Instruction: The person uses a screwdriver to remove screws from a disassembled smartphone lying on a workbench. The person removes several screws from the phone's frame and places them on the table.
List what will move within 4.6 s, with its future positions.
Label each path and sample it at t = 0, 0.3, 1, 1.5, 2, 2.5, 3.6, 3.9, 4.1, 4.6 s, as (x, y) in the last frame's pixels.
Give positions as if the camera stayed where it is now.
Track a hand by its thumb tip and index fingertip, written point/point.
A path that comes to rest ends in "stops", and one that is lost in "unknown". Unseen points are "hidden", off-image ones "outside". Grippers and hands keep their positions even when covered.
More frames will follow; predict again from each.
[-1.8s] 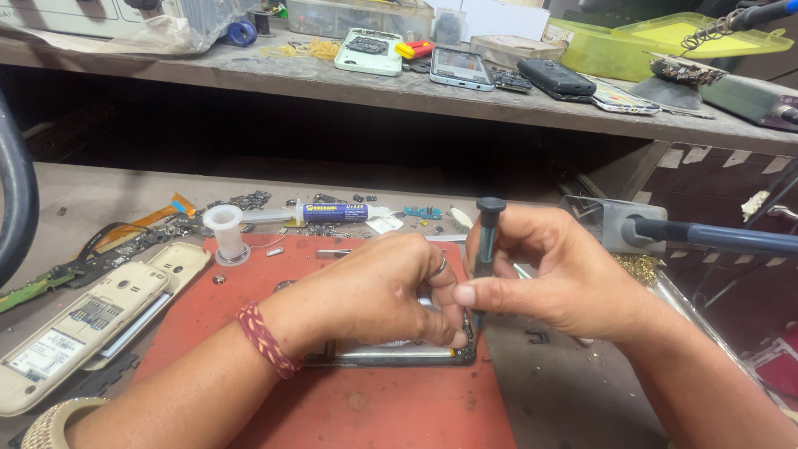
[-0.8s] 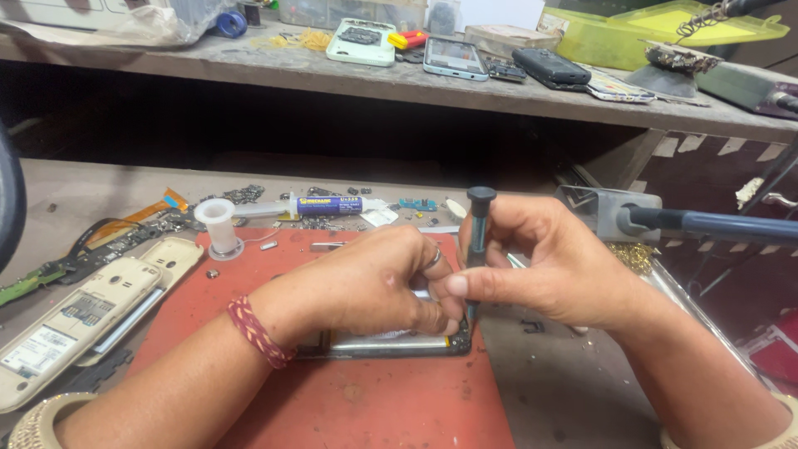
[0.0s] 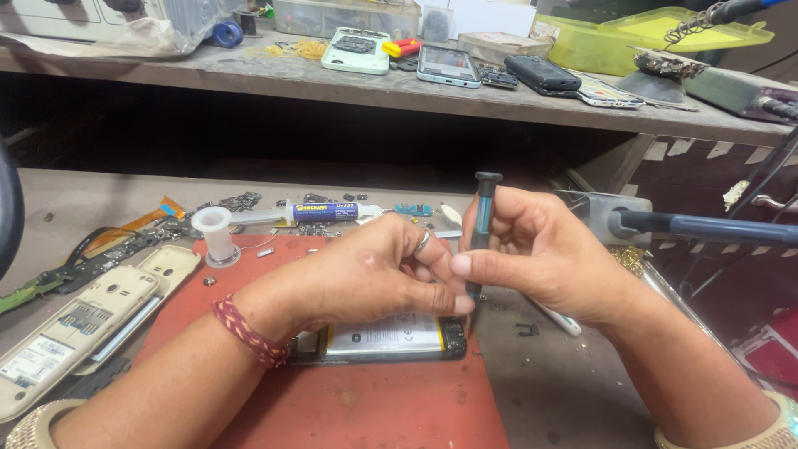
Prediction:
black and teal precision screwdriver: (480, 243) (478, 251) (475, 257) stops
left hand: (464, 311)/(457, 306) (459, 327)/(449, 314) (443, 338)/(445, 323) (443, 337)/(445, 324) (451, 333)/(426, 313) (453, 333)/(429, 311) (453, 338)/(442, 318) (451, 336)/(436, 318) (452, 336)/(436, 318) (451, 342)/(446, 319)
right hand: (461, 263)/(459, 243) (460, 278)/(458, 259) (457, 283)/(457, 265) (454, 283)/(459, 269) (454, 286)/(446, 259) (457, 285)/(450, 257) (455, 289)/(454, 267) (457, 289)/(455, 268) (455, 291)/(452, 265) (455, 293)/(456, 272)

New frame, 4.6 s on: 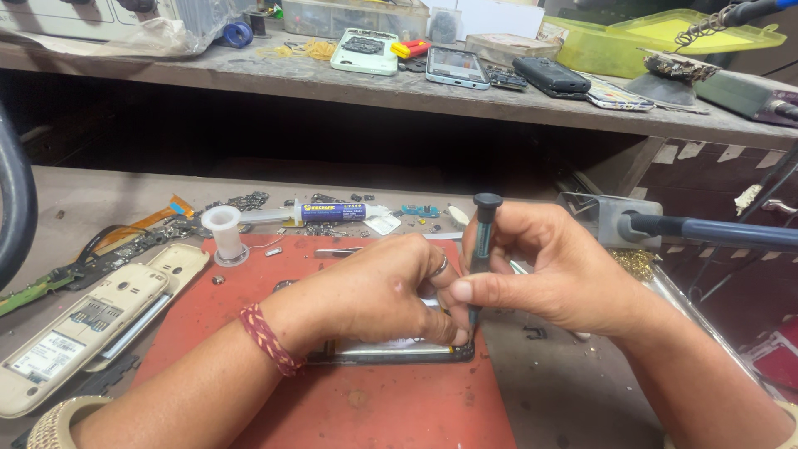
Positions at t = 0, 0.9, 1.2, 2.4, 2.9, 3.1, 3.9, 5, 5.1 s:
left hand: (457, 344)/(452, 321) (453, 224)/(461, 230) (473, 219)/(472, 220) (485, 251)/(471, 229) (480, 267)/(469, 267) (476, 256)/(468, 276) (473, 235)/(456, 284) stops
right hand: (462, 295)/(463, 273) (458, 302)/(454, 269) (464, 300)/(453, 253) (467, 298)/(480, 270) (468, 286)/(468, 260) (469, 289)/(471, 264) (458, 301)/(462, 276) (460, 296)/(460, 265) (458, 297)/(457, 264)

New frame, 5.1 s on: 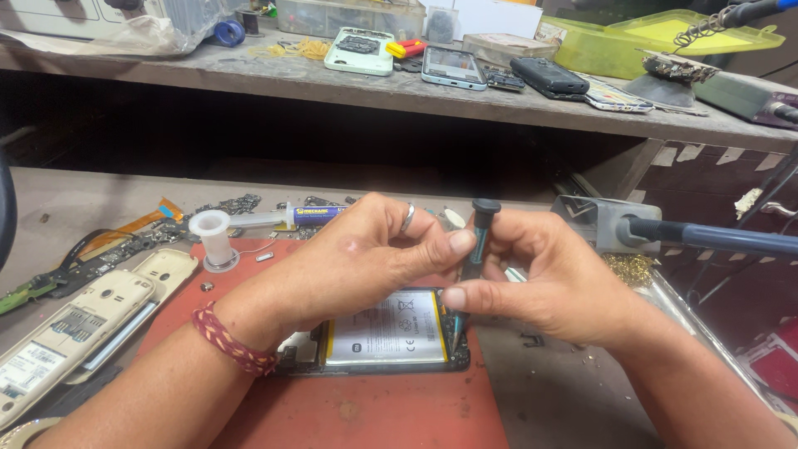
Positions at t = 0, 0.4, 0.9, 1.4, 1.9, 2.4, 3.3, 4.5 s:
black and teal precision screwdriver: (471, 271) (472, 270) (471, 272) (475, 256) (473, 254) (481, 247) (502, 222) (505, 216)
left hand: (466, 235)/(455, 284) (467, 236)/(447, 286) (465, 238)/(458, 281) (459, 232)/(463, 267) (456, 248)/(454, 266) (446, 259)/(445, 270) (436, 317)/(433, 319) (438, 330)/(440, 326)
right hand: (454, 303)/(453, 269) (453, 301)/(454, 270) (454, 304)/(442, 265) (456, 281)/(453, 258) (454, 279)/(453, 259) (461, 269)/(472, 256) (478, 225)/(484, 218) (481, 216)/(494, 214)

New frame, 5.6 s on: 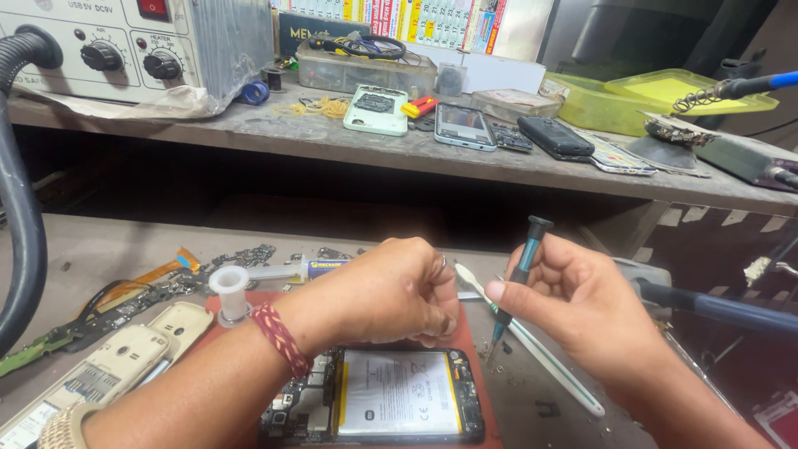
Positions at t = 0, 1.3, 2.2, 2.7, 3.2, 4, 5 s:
black and teal precision screwdriver: (514, 289) (497, 292) (499, 290) (501, 285) (491, 291) (488, 296) (484, 300)
left hand: (447, 329)/(442, 329) (446, 334)/(457, 341) (446, 348)/(458, 330) (450, 341)/(462, 340) (446, 350)/(458, 333) (448, 344)/(479, 297) (443, 345)/(474, 308)
right hand: (494, 293)/(495, 284) (476, 309)/(502, 304) (476, 303)/(493, 295) (472, 299)/(488, 289) (463, 308)/(475, 287) (474, 318)/(471, 303) (470, 320)/(467, 305)

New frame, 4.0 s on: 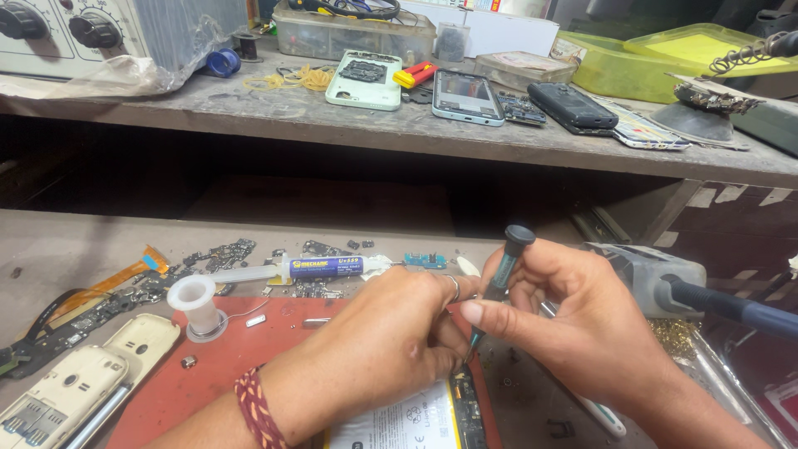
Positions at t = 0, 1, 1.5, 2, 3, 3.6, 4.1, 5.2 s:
left hand: (450, 347)/(484, 293) (445, 348)/(478, 305) (452, 341)/(474, 316) (451, 344)/(484, 302) (447, 344)/(468, 318) (450, 342)/(464, 321) stops
right hand: (478, 317)/(475, 300) (473, 320)/(471, 302) (471, 318)/(472, 297) (472, 317)/(468, 293) (469, 319)/(458, 283) (472, 317)/(460, 281) (475, 319)/(463, 285) (469, 317)/(458, 280)

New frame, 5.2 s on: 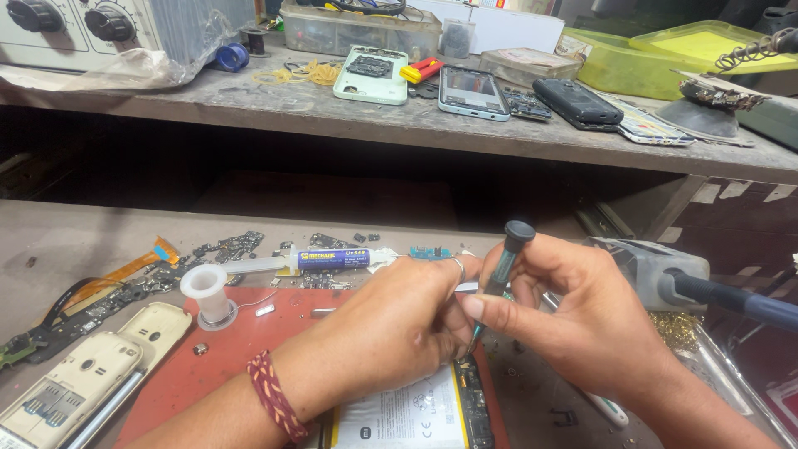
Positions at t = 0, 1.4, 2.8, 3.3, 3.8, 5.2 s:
left hand: (457, 334)/(464, 310) (451, 332)/(467, 313) (464, 325)/(489, 296) (459, 338)/(502, 272) (470, 314)/(470, 300) (451, 334)/(496, 260)
right hand: (474, 310)/(463, 273) (472, 310)/(466, 268) (471, 312)/(465, 271) (466, 308)/(463, 275) (477, 316)/(465, 281) (467, 313)/(455, 259)

